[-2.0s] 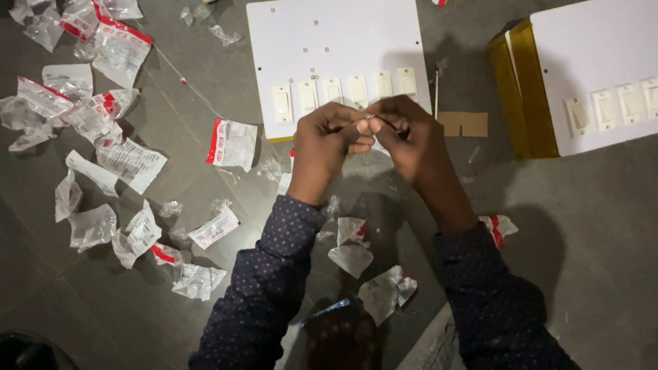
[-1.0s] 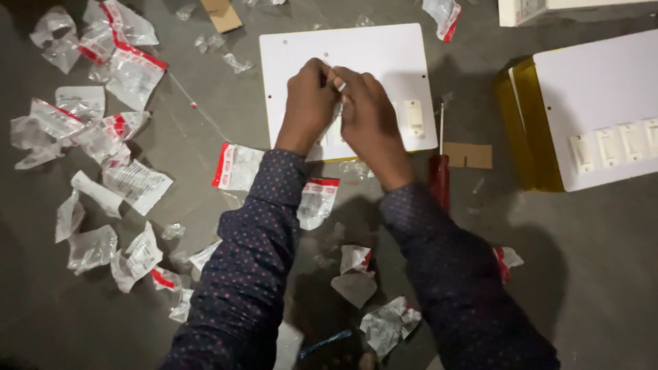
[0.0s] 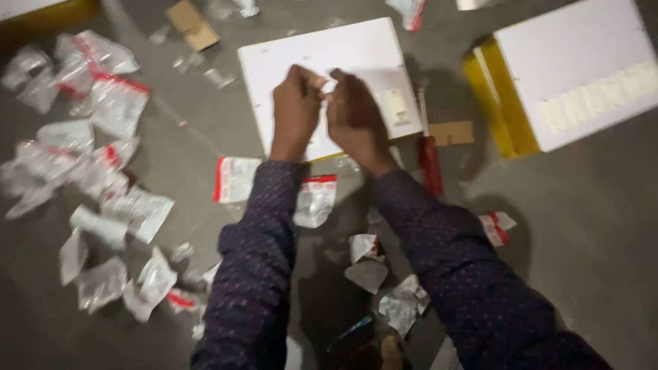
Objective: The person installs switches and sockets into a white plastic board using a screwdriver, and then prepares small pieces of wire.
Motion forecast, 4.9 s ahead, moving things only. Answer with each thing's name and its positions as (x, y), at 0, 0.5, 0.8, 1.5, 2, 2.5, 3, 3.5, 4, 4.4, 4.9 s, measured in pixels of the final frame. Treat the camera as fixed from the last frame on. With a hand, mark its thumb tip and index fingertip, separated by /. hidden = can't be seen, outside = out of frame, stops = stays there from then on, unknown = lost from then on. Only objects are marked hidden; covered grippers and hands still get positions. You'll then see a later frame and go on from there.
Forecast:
left hand: (315, 78)/(313, 83) (311, 75)/(306, 80) (316, 77)/(311, 82) (308, 76)/(303, 71) (315, 84)/(312, 83) (320, 90)/(320, 89) (308, 91)/(306, 91) (308, 93)/(308, 92) (309, 96)/(309, 93) stops
right hand: (332, 97)/(334, 78) (325, 95)/(324, 77) (330, 97)/(333, 86) (330, 97)/(334, 89) (333, 95)/(334, 83) (334, 98)/(330, 90) stops

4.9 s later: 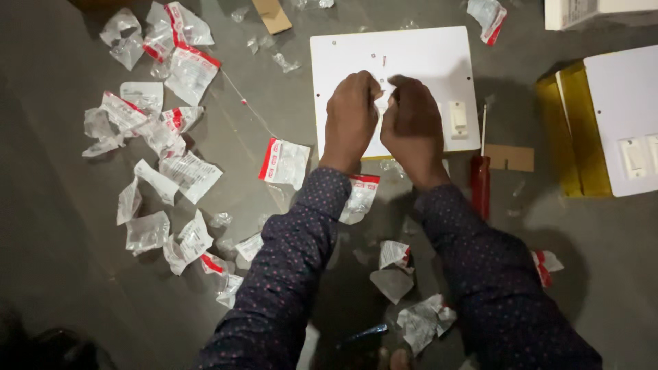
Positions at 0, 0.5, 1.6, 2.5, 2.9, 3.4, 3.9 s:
small metal screw: (385, 61) (385, 61) (385, 61) (385, 61) (391, 60) (398, 59) (405, 59)
small metal screw: (382, 91) (387, 101) (341, 108) (337, 104) stops
left hand: (366, 97)/(370, 93) (379, 93)/(378, 94) (346, 152)/(332, 109) (339, 145)/(322, 104) (379, 49)/(380, 37) (381, 53)/(385, 50) (394, 57)/(391, 46)
right hand: (393, 106)/(392, 91) (388, 101)/(395, 95) (351, 111)/(348, 109) (381, 147)/(353, 116) (450, 158)/(445, 142) (433, 87)/(428, 77) (413, 67)/(410, 47)

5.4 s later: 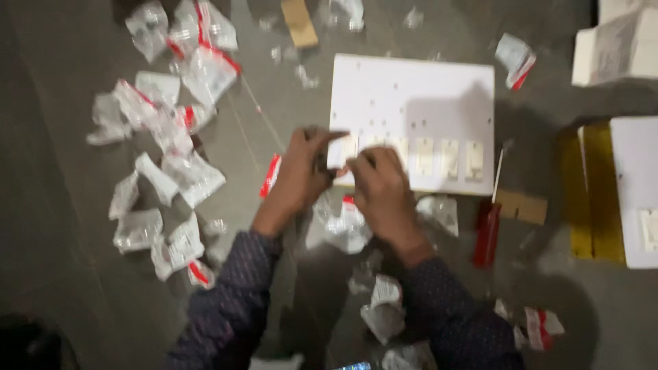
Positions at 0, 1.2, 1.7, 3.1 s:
small metal screw: (347, 168) hidden hidden (332, 127)
left hand: (344, 175)/(344, 134) (335, 164)/(339, 124) (327, 179)/(338, 134) (298, 76)/(289, 83)
right hand: (360, 178)/(352, 165) (349, 191)/(341, 162) (343, 213)/(344, 180) (383, 116)/(388, 111)

